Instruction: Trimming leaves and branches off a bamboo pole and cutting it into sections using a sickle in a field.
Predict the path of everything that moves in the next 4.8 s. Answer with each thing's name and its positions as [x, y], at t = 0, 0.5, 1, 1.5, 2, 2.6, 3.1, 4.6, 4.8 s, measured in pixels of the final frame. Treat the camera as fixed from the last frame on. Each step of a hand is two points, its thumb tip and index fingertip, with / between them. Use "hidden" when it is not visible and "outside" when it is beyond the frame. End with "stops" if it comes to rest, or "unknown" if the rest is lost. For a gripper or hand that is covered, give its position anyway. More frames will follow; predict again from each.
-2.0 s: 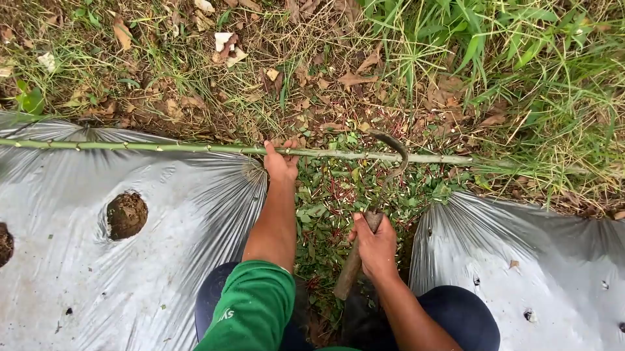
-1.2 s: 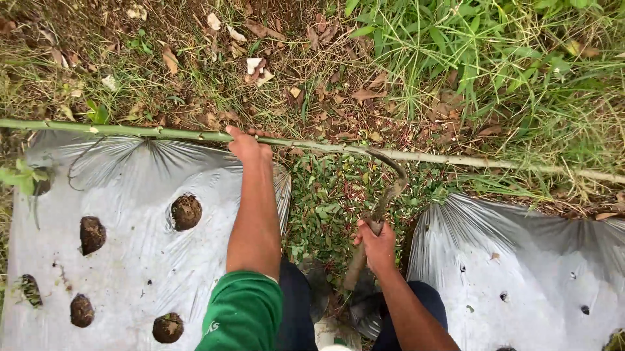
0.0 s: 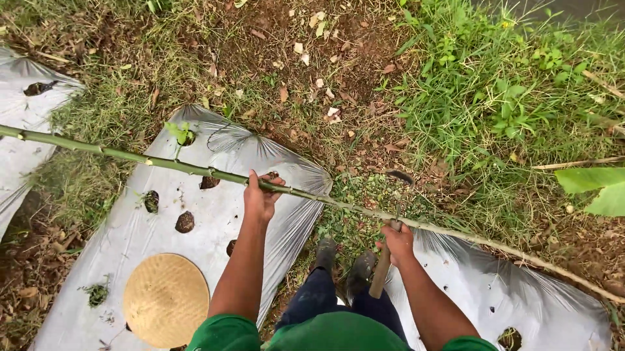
sickle with wooden handle: [394, 226] [373, 227] [372, 237] [407, 242] [416, 249] [406, 237] [401, 226] [469, 260] [450, 248]
long green pole: [298, 193] [291, 212] [284, 228] [304, 238] [302, 234] [294, 237] [304, 228] [366, 225] [352, 221]
left hand: [250, 171]/[268, 177] [251, 197]/[273, 201] [207, 204]/[200, 213] [210, 211]/[209, 223] [212, 218]/[212, 232] [208, 226]/[207, 240] [287, 227]/[283, 212] [334, 222]/[320, 209] [314, 214]/[299, 202]
right hand: [382, 228]/[385, 224] [363, 236]/[367, 229] [360, 244]/[364, 242] [389, 249]/[390, 242] [397, 251]/[410, 249] [387, 234]/[394, 225] [384, 224]/[390, 216] [444, 250]/[457, 248] [422, 239]/[436, 240]

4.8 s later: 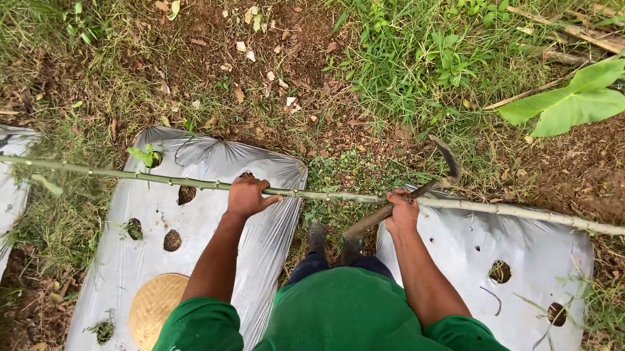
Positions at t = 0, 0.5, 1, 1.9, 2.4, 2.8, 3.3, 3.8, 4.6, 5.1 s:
sickle with wooden handle: [410, 197] [405, 194] [466, 206] [406, 212] [408, 188] [412, 194] [391, 202] [263, 213] [271, 207] [271, 211]
long green pole: [317, 195] [318, 197] [357, 188] [357, 215] [370, 188] [366, 190] [321, 227] [278, 233] [282, 225] [275, 230]
left hand: [280, 197]/[264, 190] [275, 202]/[259, 197] [383, 195]/[374, 192] [386, 209]/[385, 198] [165, 244]/[158, 234] [141, 225]/[127, 196] [168, 227]/[165, 231] [178, 248]/[162, 238] [188, 228]/[167, 220] [174, 235]/[154, 225]
right hand: [384, 196]/[397, 193] [381, 192]/[394, 190] [441, 204]/[456, 200] [392, 205]/[397, 207] [398, 185]/[398, 184] [403, 191]/[404, 190] [381, 207]/[385, 201] [261, 227]/[254, 220] [267, 223]/[258, 215] [271, 224]/[262, 215]

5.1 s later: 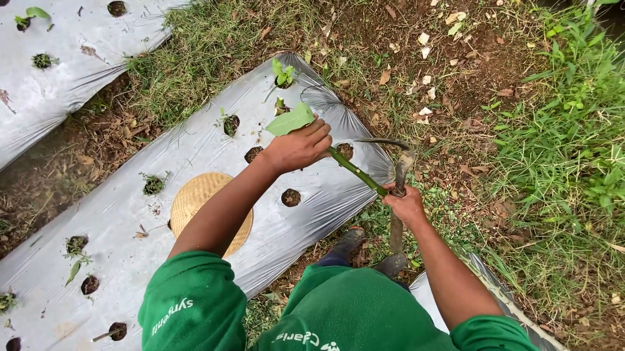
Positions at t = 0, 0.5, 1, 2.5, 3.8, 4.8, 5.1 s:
sickle with wooden handle: [399, 193] [382, 197] [404, 215] [313, 268] [284, 272] [348, 288] [352, 283]
long green pole: [410, 213] [395, 214] [404, 241] [378, 278] [376, 290] [379, 339] [378, 324]
left hand: [334, 155]/[327, 136] [286, 134]/[283, 125] [273, 153]/[273, 144] [262, 189]/[260, 175] [257, 183]/[257, 186] [257, 208]/[258, 201] [260, 208]/[260, 198]
right hand: [391, 204]/[388, 190] [376, 207]/[375, 195] [392, 218]/[394, 215] [301, 262]/[312, 266] [270, 267]/[272, 270] [341, 299]/[349, 301] [333, 279]/[339, 285]

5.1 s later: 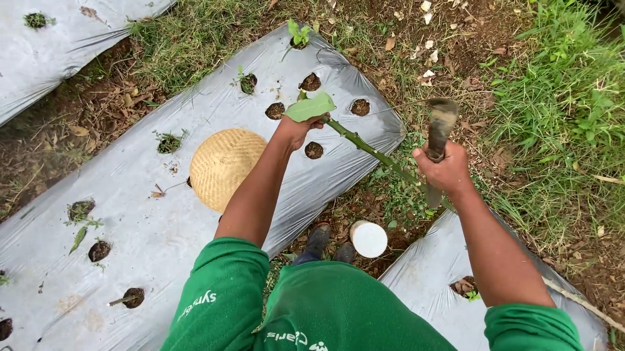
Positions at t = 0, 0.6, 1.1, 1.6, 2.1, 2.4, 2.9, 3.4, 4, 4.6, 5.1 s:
sickle with wooden handle: [436, 151] [399, 163] [418, 175] [403, 179] [388, 197] [388, 199] [391, 203] [388, 204] [390, 203] [396, 205] [396, 203]
long green pole: [449, 205] [452, 206] [454, 210] [448, 216] [438, 227] [438, 228] [437, 229] [437, 233] [459, 241] stops
short green pole section with leaf: hidden hidden hidden hidden hidden hidden hidden hidden [290, 199] [320, 204] [304, 167]
left hand: [327, 112]/[323, 106] [329, 110]/[325, 106] [328, 111]/[327, 112] [311, 128]/[307, 123] [313, 178]/[314, 173] [313, 179]/[313, 180] [321, 189]/[320, 184] [317, 195]/[311, 186] [309, 183]/[306, 186] [321, 186]/[317, 190] [293, 144]/[269, 136]
right hand: [416, 153]/[423, 157] [402, 176]/[404, 180] [401, 177]/[402, 182] [393, 179]/[399, 187] [377, 194]/[387, 202] [377, 198]/[388, 206] [382, 202]/[392, 210] [377, 203]/[386, 210] [372, 201]/[382, 209] [378, 203]/[388, 212] [379, 200]/[388, 207]

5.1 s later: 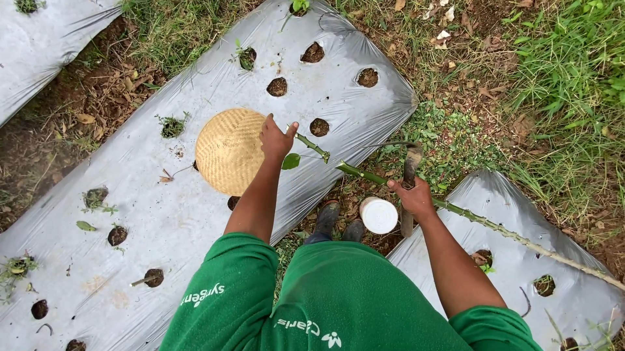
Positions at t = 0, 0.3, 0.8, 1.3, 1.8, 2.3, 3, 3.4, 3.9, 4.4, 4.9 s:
sickle with wooden handle: [408, 182] [410, 179] [461, 197] [476, 196] [533, 161] [466, 164] [450, 184] [419, 213] [392, 227] [379, 233] [417, 234]
long green pole: [478, 219] [483, 216] [515, 215] [524, 217] [525, 207] [535, 184] [532, 190] [508, 212] [489, 223] [495, 237] [508, 239]
left hand: [297, 123]/[271, 116] [361, 181]/[355, 162] [374, 135]/[378, 136] [380, 126]/[382, 127] [381, 118]/[381, 122] [403, 97]/[410, 98] [395, 98]/[400, 105] [374, 140]/[376, 143] [364, 161]/[369, 163] [365, 172]/[370, 174] [372, 167]/[377, 172]
right hand: [389, 180]/[399, 187] [390, 175]/[400, 183] [443, 185]/[448, 200] [458, 192]/[465, 204] [498, 160]/[507, 175] [459, 175]/[471, 167] [438, 180]/[444, 181] [413, 207]/[419, 208] [386, 219]/[395, 225] [377, 228]/[382, 234] [408, 224]/[410, 228]

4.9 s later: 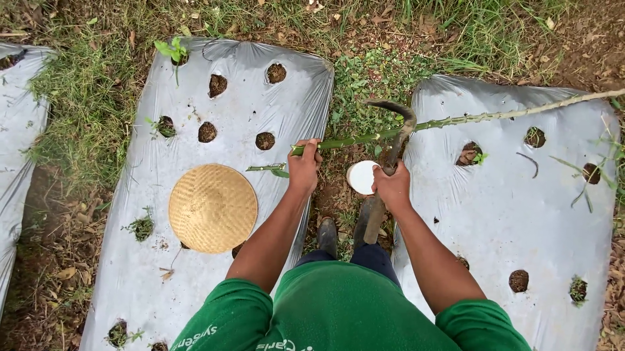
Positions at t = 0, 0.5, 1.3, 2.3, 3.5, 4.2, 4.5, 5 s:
sickle with wooden handle: [390, 168] [410, 126] [406, 115] [391, 111] [415, 37] outside outside outside
long green pole: [457, 120] [463, 114] [466, 108] [469, 92] [500, 25] outside outside outside
short green pole section: hidden hidden hidden [308, 140] [370, 22] stops
left hand: [314, 140]/[321, 141] [325, 126]/[333, 129] [339, 137]/[337, 132] [331, 130]/[326, 134] [372, 40]/[374, 43] outside outside outside
right hand: [376, 166]/[381, 167] [402, 135]/[401, 127] [401, 126]/[401, 121] [385, 123]/[385, 118] [402, 44]/[404, 39] outside outside outside

